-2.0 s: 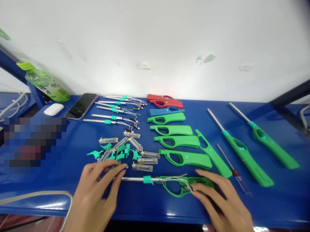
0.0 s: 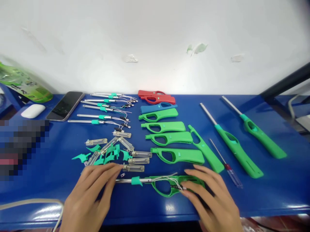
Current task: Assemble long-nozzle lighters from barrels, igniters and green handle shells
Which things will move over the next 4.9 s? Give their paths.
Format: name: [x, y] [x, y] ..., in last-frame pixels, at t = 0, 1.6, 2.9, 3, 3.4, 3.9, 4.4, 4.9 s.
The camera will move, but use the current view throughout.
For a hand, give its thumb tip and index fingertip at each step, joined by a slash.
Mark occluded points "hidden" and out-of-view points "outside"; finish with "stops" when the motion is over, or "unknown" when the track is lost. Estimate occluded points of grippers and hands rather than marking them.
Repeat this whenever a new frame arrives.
open green handle shell half: [178, 184] [179, 185] [186, 185] [186, 185] [185, 185] [187, 184] [187, 185] [188, 188]
teal plastic trigger: hidden [160, 192] [175, 194] [175, 194] [174, 187] [174, 185] [174, 186] [178, 189]
left hand: [117, 175]/[123, 167] [137, 196]/[155, 189] [159, 189]/[167, 189] [159, 189]/[167, 188] [152, 185]/[167, 181] [154, 184]/[168, 180] [156, 187]/[169, 180] [167, 197]/[171, 192]
right hand: [187, 188]/[182, 186] [190, 188]/[184, 188] [192, 191]/[192, 200] [193, 192]/[192, 201] [193, 191]/[186, 190] [192, 190]/[186, 188] [196, 190]/[186, 188] [195, 197]/[188, 191]

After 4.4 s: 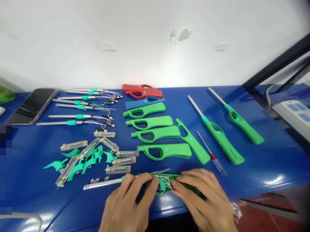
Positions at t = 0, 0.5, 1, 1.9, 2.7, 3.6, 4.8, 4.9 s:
metal barrel with teal collar and wires: [122, 180] [126, 181] [128, 182] [129, 187] [132, 187] [126, 186] stops
open green handle shell half: [174, 181] [176, 185] [175, 186] [176, 186] [176, 190] hidden [173, 187] [173, 187]
left hand: [143, 187]/[156, 178] [156, 195]/[160, 189] [130, 187]/[143, 179] [137, 191]/[145, 183] [131, 192]/[152, 183] [109, 183]/[121, 173] [84, 184]/[91, 176] [86, 182]/[90, 175]

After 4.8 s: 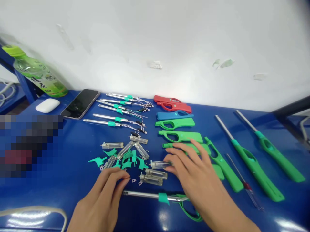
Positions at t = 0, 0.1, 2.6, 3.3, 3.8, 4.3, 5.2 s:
metal barrel with teal collar and wires: [163, 198] [163, 198] [163, 198] [163, 198] [154, 196] [150, 196] [153, 195]
open green handle shell half: [193, 208] [193, 208] [193, 208] [193, 208] [200, 207] [196, 208] [197, 208]
clear plastic gas tank: [160, 165] [169, 165] [183, 195] [197, 198] [240, 203] [236, 205] [232, 204]
small metal valve lever: [128, 178] [133, 179] hidden [189, 196] [223, 191] hidden hidden
right hand: [167, 160]/[166, 161] [177, 164]/[173, 162] [190, 189]/[176, 182] [212, 196]/[193, 190] [237, 205]/[234, 196] [238, 205]/[228, 200] [236, 207]/[227, 201]

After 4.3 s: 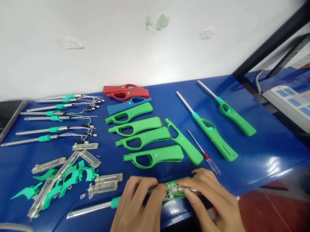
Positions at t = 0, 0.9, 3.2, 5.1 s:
metal barrel with teal collar and wires: [115, 202] [115, 202] [108, 205] [115, 204]
clear plastic gas tank: [185, 189] [182, 190] [179, 187] [179, 187]
left hand: [152, 202]/[164, 193] [152, 197]/[167, 188] [140, 200]/[151, 192] [156, 213]/[168, 196]
right hand: [189, 187]/[180, 185] [187, 189]/[179, 187] [185, 182]/[176, 182] [184, 182]/[181, 182]

